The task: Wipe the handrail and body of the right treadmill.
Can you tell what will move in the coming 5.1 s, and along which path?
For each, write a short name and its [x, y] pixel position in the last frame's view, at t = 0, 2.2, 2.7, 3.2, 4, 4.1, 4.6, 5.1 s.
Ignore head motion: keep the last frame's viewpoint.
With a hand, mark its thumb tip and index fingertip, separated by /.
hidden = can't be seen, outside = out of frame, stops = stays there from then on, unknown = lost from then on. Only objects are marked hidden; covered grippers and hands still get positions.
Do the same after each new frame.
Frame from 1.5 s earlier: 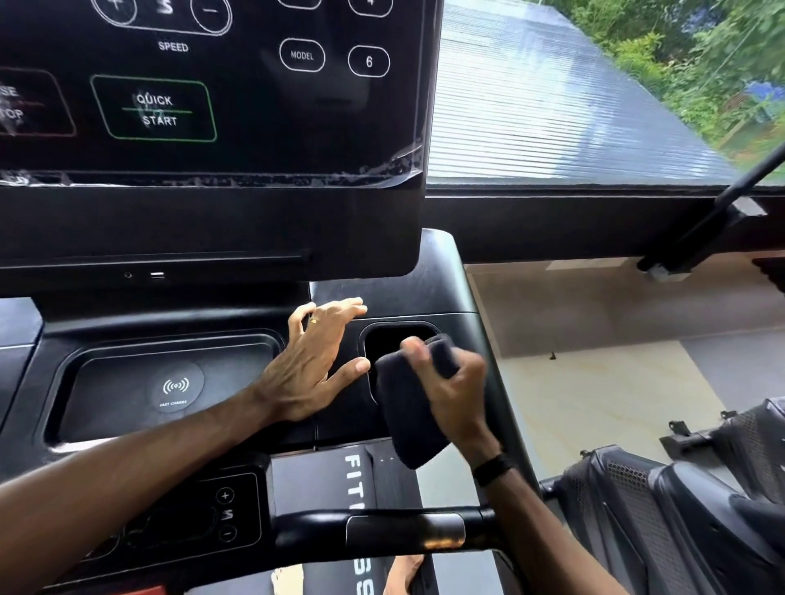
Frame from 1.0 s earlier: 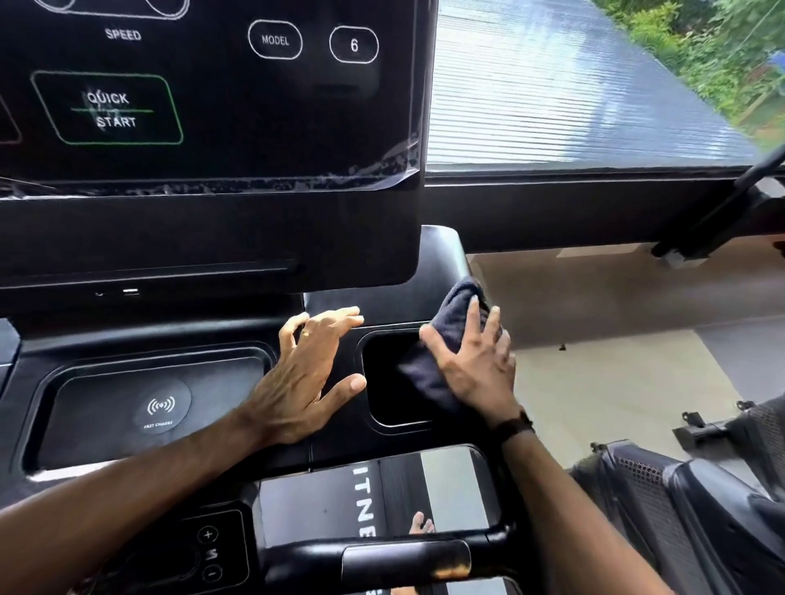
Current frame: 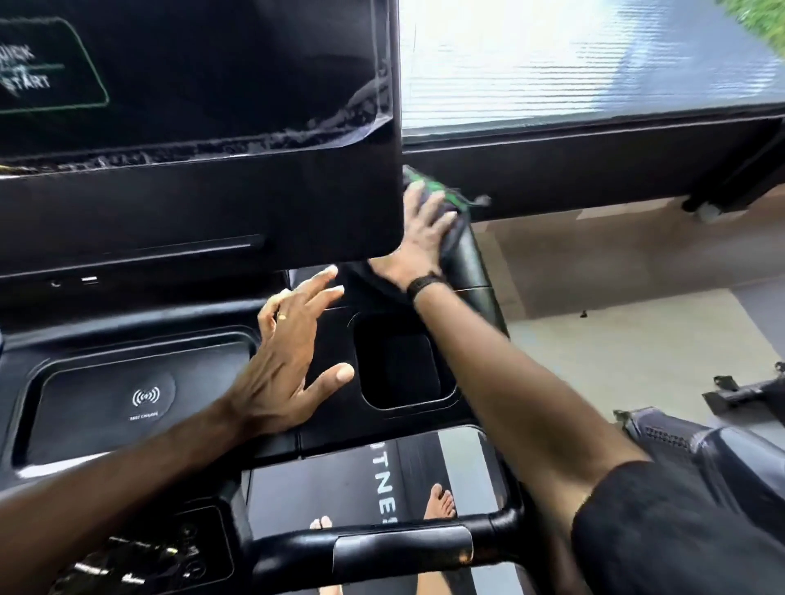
dark cleaning cloth with green patch: [429, 221] [518, 422] [528, 513] [542, 503] [562, 487] [571, 517] [568, 559] outside
left hand: [355, 356]/[343, 289] [396, 462]/[442, 391] unknown
right hand: [355, 246]/[379, 216] [531, 381]/[525, 389] [541, 473]/[564, 461] unknown

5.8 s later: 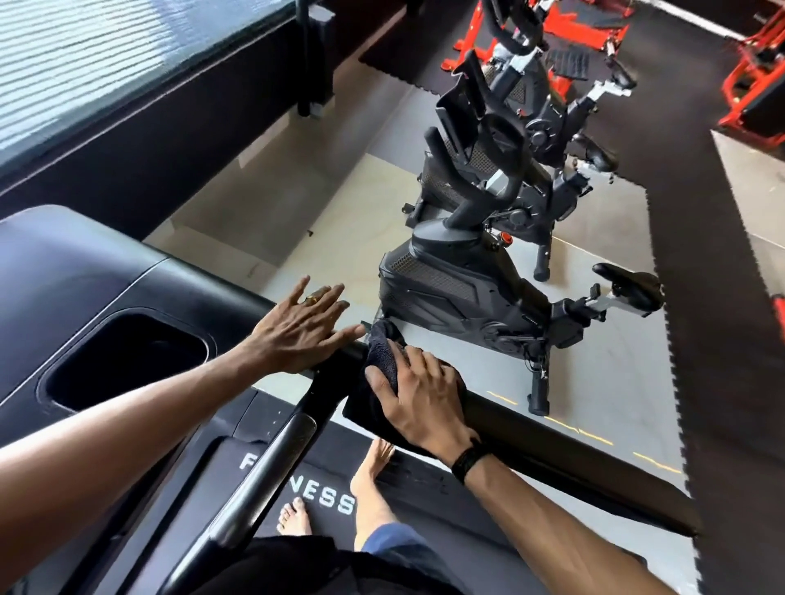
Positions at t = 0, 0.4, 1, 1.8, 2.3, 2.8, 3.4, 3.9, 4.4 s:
dark cleaning cloth with green patch: [390, 386] [374, 366] [417, 384] [445, 384] [422, 384] [469, 419] [493, 402] [479, 427] [487, 395]
left hand: [362, 329]/[349, 296] [358, 323]/[351, 296] [362, 329]/[344, 307] [358, 318]/[349, 309] [434, 332]/[418, 335] [424, 361]/[420, 358] [424, 358]/[416, 354] [437, 353]/[398, 360] [498, 364]/[466, 362]
right hand: [370, 369]/[387, 342] [342, 326]/[352, 342] [405, 359]/[413, 365] [448, 367]/[441, 365] [399, 340]/[407, 359] [459, 392]/[461, 388] [480, 373]/[483, 382] [472, 390]/[478, 396] [488, 346]/[477, 327]

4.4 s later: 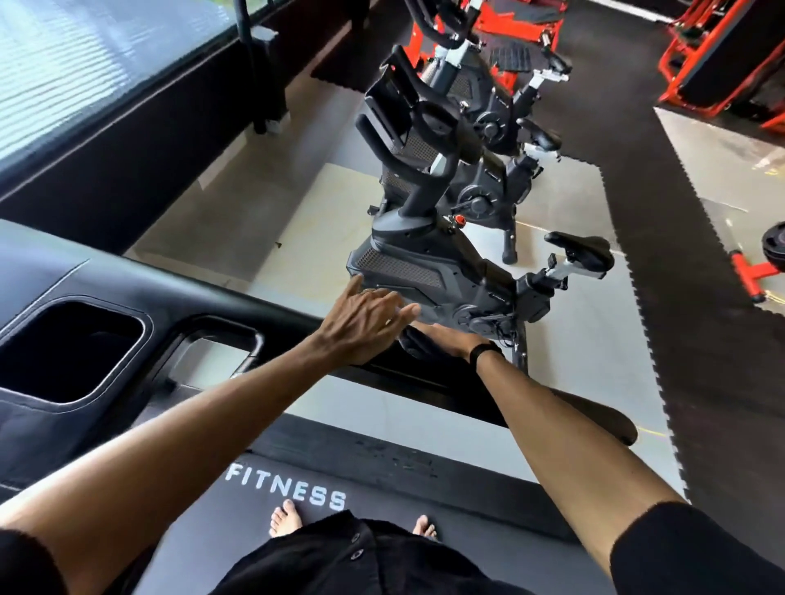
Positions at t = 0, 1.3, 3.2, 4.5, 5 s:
dark cleaning cloth with green patch: [429, 346] [513, 387] [596, 425] [336, 345] [228, 422]
left hand: [419, 303]/[400, 314] [451, 331]/[427, 338] [531, 339]/[489, 341] [276, 431]/[244, 419] [156, 561]/outside
right hand: [423, 299]/[413, 286] [503, 360]/[506, 378] [596, 390]/[587, 407] [296, 358]/[303, 317] [207, 473]/[147, 418]

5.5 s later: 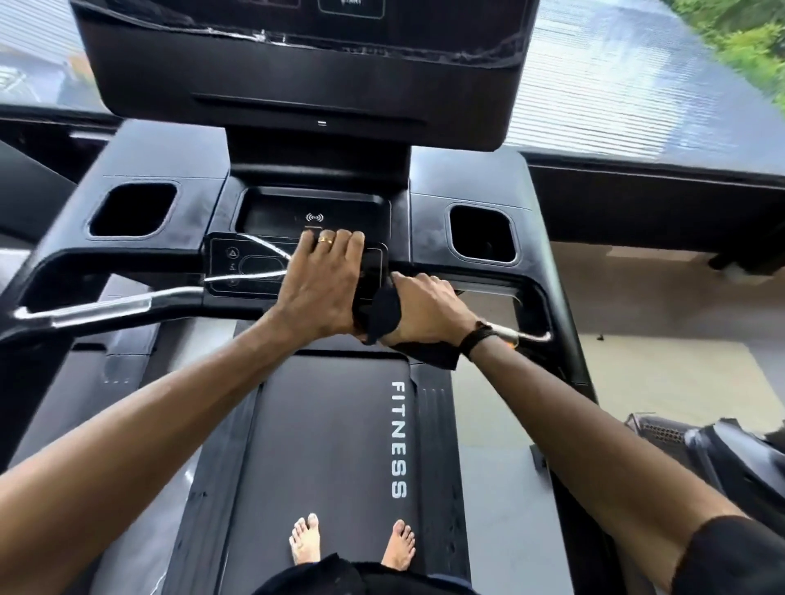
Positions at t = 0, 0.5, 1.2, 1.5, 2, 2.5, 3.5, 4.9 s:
dark cleaning cloth with green patch: [402, 325] [412, 331] [429, 334] [440, 333] [451, 337] [480, 336] [401, 318] [159, 302]
left hand: [376, 339]/[349, 241] [366, 338]/[352, 237] [370, 346]/[354, 239] [371, 347]/[354, 240] [371, 349]/[352, 242] [371, 349]/[353, 245] [373, 340]/[353, 233] [24, 375]/outside
right hand: [376, 342]/[393, 302] [389, 340]/[397, 311] [411, 344]/[420, 315] [420, 348]/[430, 316] [440, 351]/[451, 324] [472, 359]/[487, 333] [380, 305]/[400, 286] [124, 343]/[151, 289]

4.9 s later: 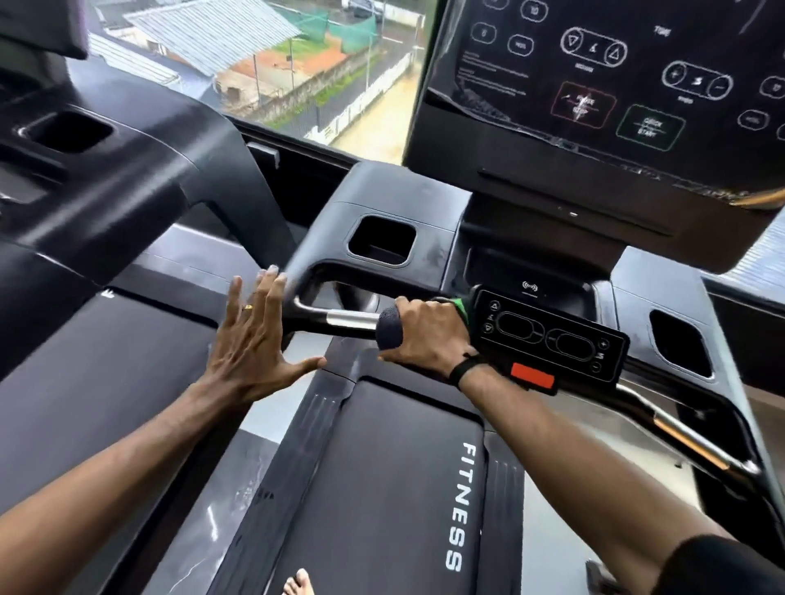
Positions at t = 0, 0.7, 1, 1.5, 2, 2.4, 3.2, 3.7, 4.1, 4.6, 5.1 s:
dark cleaning cloth with green patch: [411, 326] [376, 317] [344, 311] [359, 316] [447, 328] [525, 339] [707, 281] [553, 244] [430, 211] [447, 142] [565, 183]
left hand: [325, 361]/[279, 281] [284, 367]/[215, 296] [281, 367]/[218, 295] [269, 371]/[263, 298] [363, 340]/[340, 284] [441, 321]/[420, 271] [509, 229]/[487, 223] [478, 207]/[457, 207] [394, 179]/[388, 188] [382, 157]/[379, 166] [487, 178]/[487, 177]
right hand: [377, 354]/[403, 313] [350, 334]/[360, 313] [319, 325]/[321, 308] [352, 351]/[336, 326] [462, 363]/[429, 315] [532, 383]/[525, 324] [693, 258]/[747, 261] [529, 232]/[585, 240] [396, 202]/[445, 198] [446, 173]/[426, 160] [560, 217]/[548, 182]

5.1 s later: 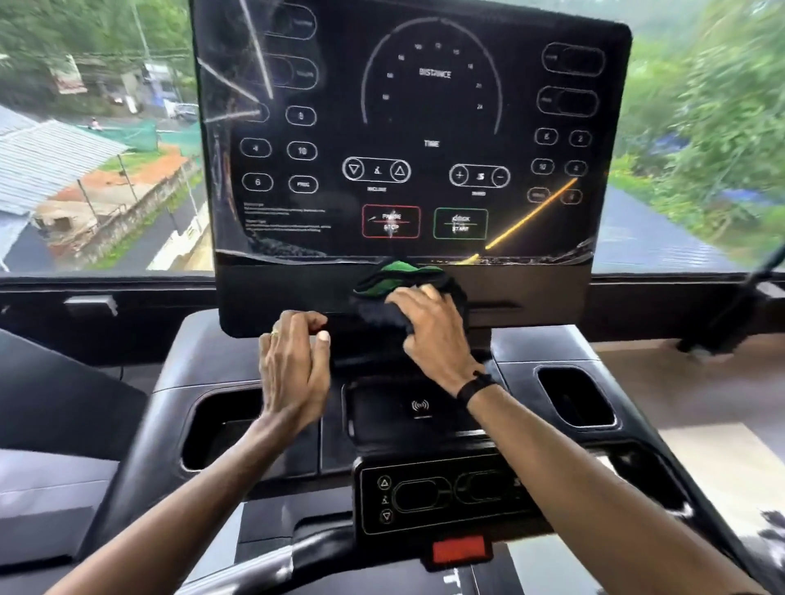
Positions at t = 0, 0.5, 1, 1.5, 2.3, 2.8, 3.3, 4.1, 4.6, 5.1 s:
dark cleaning cloth with green patch: [407, 298] [547, 300] [491, 382] [317, 478] outside hidden hidden hidden hidden outside
left hand: [319, 334]/[322, 326] [417, 327]/[415, 335] [367, 397]/[369, 393] [162, 556]/[162, 594] outside unknown
right hand: [417, 334]/[390, 302] [554, 330]/[535, 300] [506, 363]/[503, 365] [321, 464]/[282, 464] outside unknown

